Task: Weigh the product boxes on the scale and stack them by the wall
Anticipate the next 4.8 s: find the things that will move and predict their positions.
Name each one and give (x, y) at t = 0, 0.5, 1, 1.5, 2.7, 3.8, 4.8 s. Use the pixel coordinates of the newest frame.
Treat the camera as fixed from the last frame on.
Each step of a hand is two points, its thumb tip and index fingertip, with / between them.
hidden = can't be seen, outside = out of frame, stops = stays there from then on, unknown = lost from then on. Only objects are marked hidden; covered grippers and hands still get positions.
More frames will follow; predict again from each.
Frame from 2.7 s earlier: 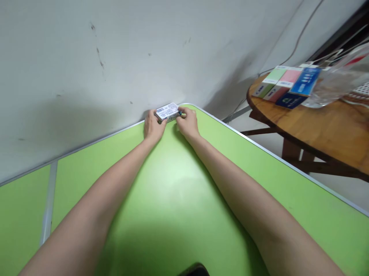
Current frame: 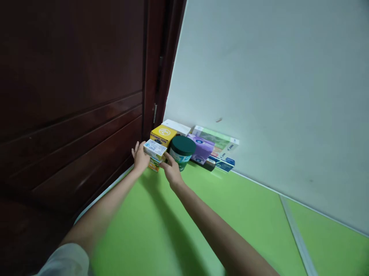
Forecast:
white and yellow box with barcode: (155, 150) outside outside outside outside hidden hidden
left hand: (145, 157)/(147, 142) outside/(244, 247) outside/(236, 238) outside outside outside (148, 163)/(145, 148)
right hand: (160, 164)/(161, 151) outside outside outside outside outside (150, 170)/(158, 155)

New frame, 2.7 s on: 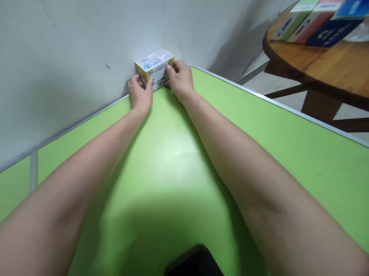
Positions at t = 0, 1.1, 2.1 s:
white and yellow box with barcode: (155, 64) (99, 75) hidden
left hand: (149, 82)/(143, 76) (99, 206)/(110, 194) outside
right hand: (162, 64)/(161, 68) (134, 156)/(136, 149) outside

